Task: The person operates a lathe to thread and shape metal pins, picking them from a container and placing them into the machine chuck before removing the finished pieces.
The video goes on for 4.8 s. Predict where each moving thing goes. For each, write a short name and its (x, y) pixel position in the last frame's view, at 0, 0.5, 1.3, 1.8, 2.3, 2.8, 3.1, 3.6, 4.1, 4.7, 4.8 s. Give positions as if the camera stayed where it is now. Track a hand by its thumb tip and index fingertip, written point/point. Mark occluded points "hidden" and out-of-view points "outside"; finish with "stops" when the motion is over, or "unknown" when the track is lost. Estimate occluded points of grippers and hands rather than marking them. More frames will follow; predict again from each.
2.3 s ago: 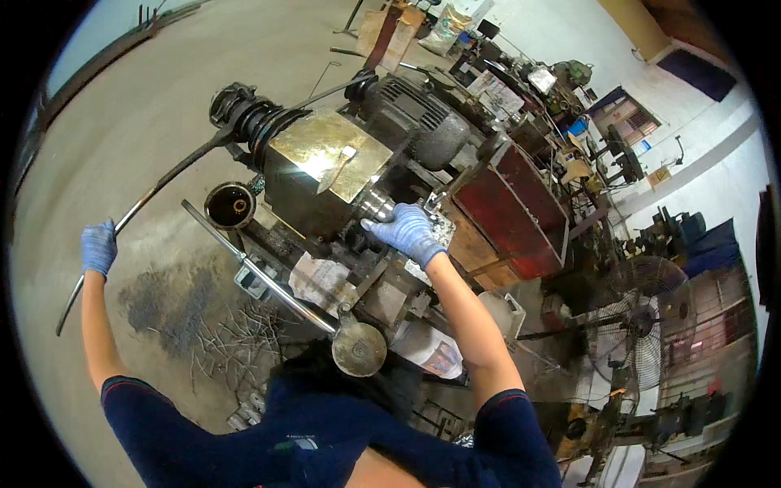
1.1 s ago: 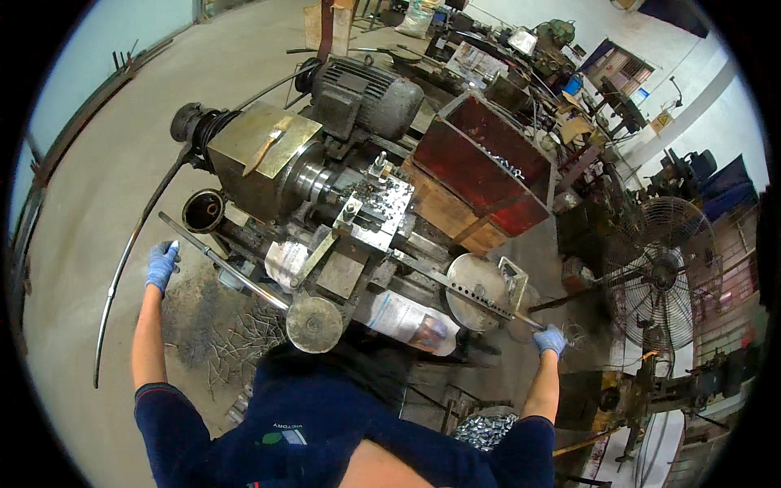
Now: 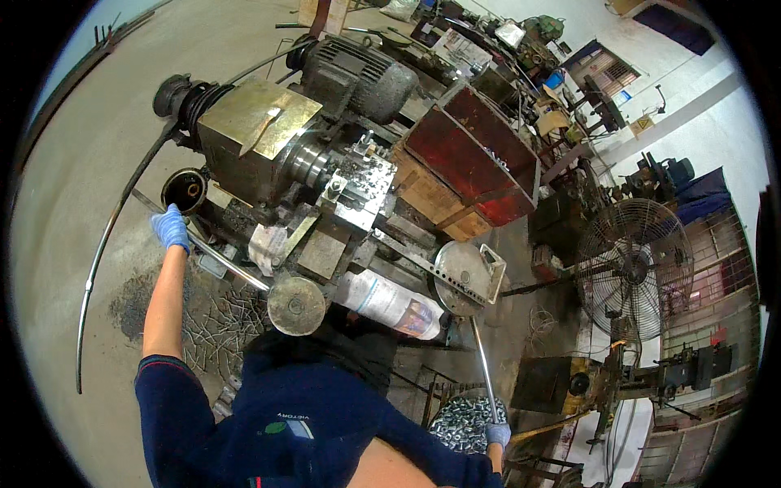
steel carriage lever with large disc: (484, 370) (486, 371) (482, 373) (482, 375) (487, 369) (488, 370) (481, 371) (476, 378) (474, 373) (512, 304) (516, 309)
right hand: (490, 424)/(498, 427) (486, 424)/(495, 428) (481, 426)/(493, 431) (482, 428)/(492, 431) (483, 417)/(489, 423) (483, 414)/(491, 418) (480, 424)/(488, 428) (476, 437)/(482, 442) (465, 383)/(473, 387) (508, 310)/(525, 307) (502, 309)/(524, 303)

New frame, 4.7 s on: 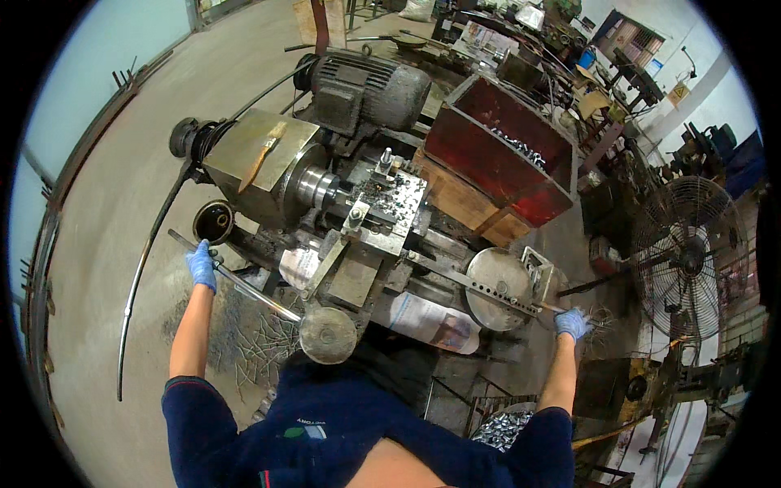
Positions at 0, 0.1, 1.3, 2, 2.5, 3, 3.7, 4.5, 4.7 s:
long steel chuck clamping lever: (144, 256) (144, 256) (135, 280) (160, 298) (162, 331) (163, 327) (164, 325) (165, 318) (153, 286)
short silver metal pin: (343, 196) (343, 196) (335, 199) (339, 190) (344, 183) (346, 183) (382, 159) hidden hidden
left hand: (207, 235)/(208, 241) (205, 236)/(208, 243) (151, 250)/(150, 252) (178, 284)/(175, 299) (176, 283)/(177, 289) (177, 281)/(178, 285) (177, 280)/(179, 282) (176, 289)/(177, 288) (157, 288)/(154, 283)
right hand: (562, 318)/(581, 313) (556, 317)/(579, 310) (357, 201)/(369, 190) (338, 197)/(359, 188) (339, 186)/(360, 175) (343, 187)/(365, 174) (388, 152)/(402, 152) (511, 131)/(522, 137) (532, 199)/(544, 191)

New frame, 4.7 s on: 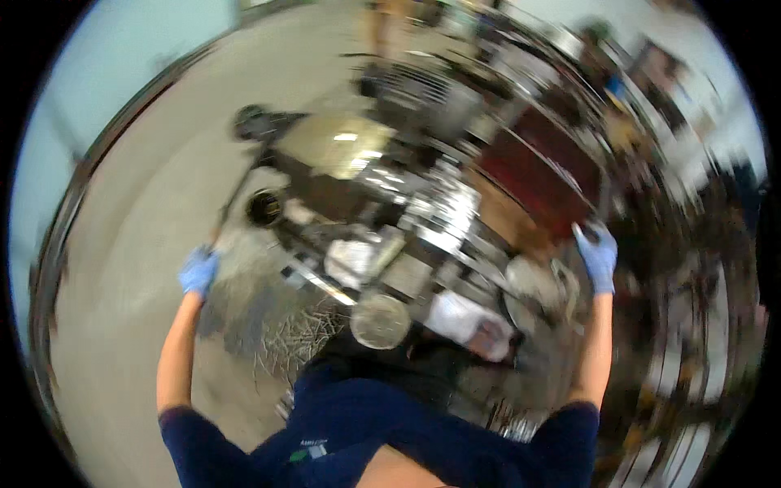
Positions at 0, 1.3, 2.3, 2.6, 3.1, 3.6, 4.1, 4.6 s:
long steel chuck clamping lever: (210, 248) (209, 190) hidden hidden (219, 262) (219, 262) (219, 262) (212, 246)
short silver metal pin: hidden hidden (531, 408) (538, 362) (478, 318) (439, 296) (407, 212) (406, 192)
handful of silver metal pins: hidden (519, 420) (525, 405) (520, 354) (465, 320) (443, 303) (425, 218) (420, 202)
left hand: (214, 251)/(211, 246) (219, 197)/(209, 199) (230, 185)/(223, 189) (322, 203)/(332, 204) (487, 309)/(477, 319) (442, 291)/(436, 302) (274, 208)/(266, 220) (210, 272)/(204, 282)
right hand: (579, 229)/(589, 225) (527, 413)/(532, 422) (531, 404)/(533, 413) (531, 365)/(536, 359) (460, 335)/(475, 324) (432, 330)/(435, 315) (395, 227)/(418, 212) (389, 209)/(405, 196)

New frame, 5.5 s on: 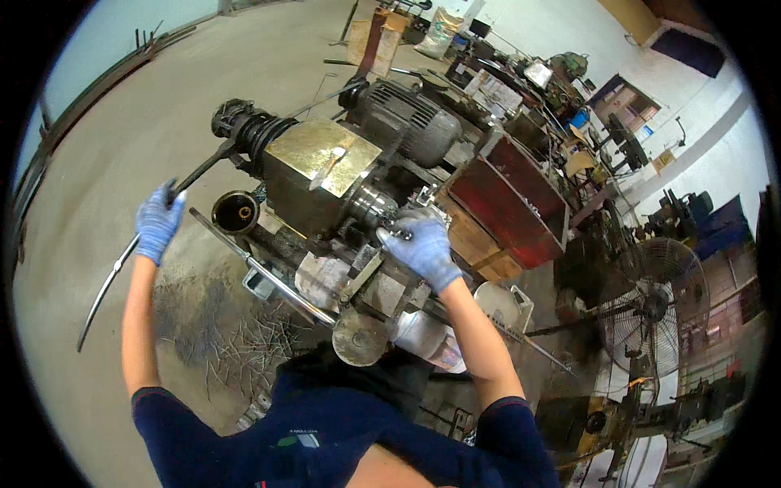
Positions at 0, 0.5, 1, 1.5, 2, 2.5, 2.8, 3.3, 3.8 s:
long steel chuck clamping lever: (146, 226) (149, 252) stops
steel carriage lever with large disc: (548, 354) (548, 354) (548, 354) (548, 354) (548, 354) (547, 355) (547, 379) (515, 401) (508, 401)
metal lathe tool carriage: (423, 227) (423, 227) (423, 227) (423, 227) (423, 227) (423, 227) (422, 234) (423, 233) (406, 231)
wooden-handled paintbrush: (327, 167) (327, 175) (324, 146) (377, 221) (361, 189) (336, 172) stops
handful of silver metal pins: (404, 233) (465, 343) (464, 350) (479, 366) (490, 366) (477, 364) hidden hidden hidden
left hand: (183, 195)/(173, 179) (317, 187)/(314, 174) (346, 147)/(338, 146) (384, 221)/(382, 214) (356, 207)/(356, 197) (250, 182)/(249, 174) (233, 278)/(229, 283) (242, 273)/(239, 268) (208, 222)/(211, 237)
right hand: (381, 235)/(396, 230) (456, 342)/(463, 339) (461, 350)/(465, 345) (472, 363)/(475, 360) (486, 364)/(490, 363) (536, 360)/(551, 352) (526, 371)/(539, 368) (519, 422)/(524, 428) (511, 448)/(518, 454)

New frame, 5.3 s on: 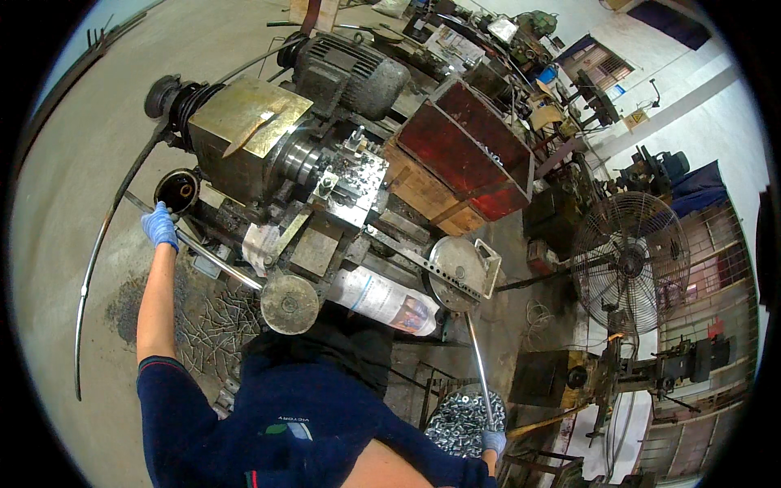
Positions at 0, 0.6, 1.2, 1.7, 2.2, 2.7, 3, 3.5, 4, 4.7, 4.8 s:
steel carriage lever with large disc: (482, 370) (479, 370) (475, 390) (470, 387) (477, 400) (474, 396) (474, 399) (457, 367) (466, 386) (517, 319) (515, 318)
metal lathe tool carriage: (350, 185) (351, 183) (352, 180) hidden hidden hidden hidden (307, 169) (333, 194) (355, 198) (354, 197)
left hand: (161, 199)/(164, 207) (162, 198)/(164, 206) (172, 196)/(179, 191) (379, 231)/(381, 228) (433, 291)/(433, 290) (428, 294)/(428, 293) (426, 296)/(426, 295) (244, 178)/(247, 178) (158, 207)/(162, 208) (170, 205)/(176, 211) (156, 216)/(166, 221)
right hand: (483, 430)/(494, 436) (481, 433)/(492, 438) (472, 441)/(479, 451) (470, 432)/(470, 433) (471, 423)/(474, 425) (470, 422)/(472, 421) (469, 426)/(472, 426) (448, 397)/(449, 407) (454, 416)/(469, 419) (499, 317)/(518, 312) (491, 315)/(512, 310)

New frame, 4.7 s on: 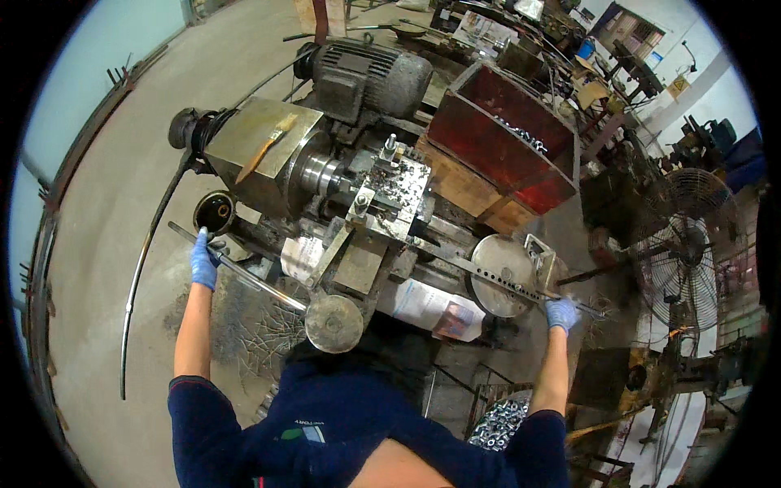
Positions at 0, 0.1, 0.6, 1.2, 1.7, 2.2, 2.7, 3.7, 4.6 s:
long steel chuck clamping lever: (138, 268) (138, 268) (138, 268) (138, 268) (155, 264) (179, 269) (163, 251) (218, 305) (218, 305)
short silver metal pin: (345, 183) (345, 183) (345, 183) (345, 183) (345, 183) (340, 176) (327, 173) (364, 290) (379, 308)
handful of silver metal pins: hidden (495, 328) (505, 329) hidden hidden hidden hidden (489, 312) (504, 313)
left hand: (202, 230)/(210, 235) (190, 242)/(202, 245) (258, 274)/(252, 273) (180, 258)/(180, 253) (142, 266)/(142, 280) (165, 284)/(162, 300) (167, 275)/(156, 274) (361, 278)/(367, 286) (367, 292)/(392, 312)
right hand: (553, 301)/(571, 294) (545, 300)/(565, 292) (499, 328)/(506, 323) (348, 297)/(366, 264) (327, 213)/(348, 193) (316, 197)/(345, 184) (323, 179)/(337, 174) (491, 320)/(506, 314) (500, 311)/(509, 313)

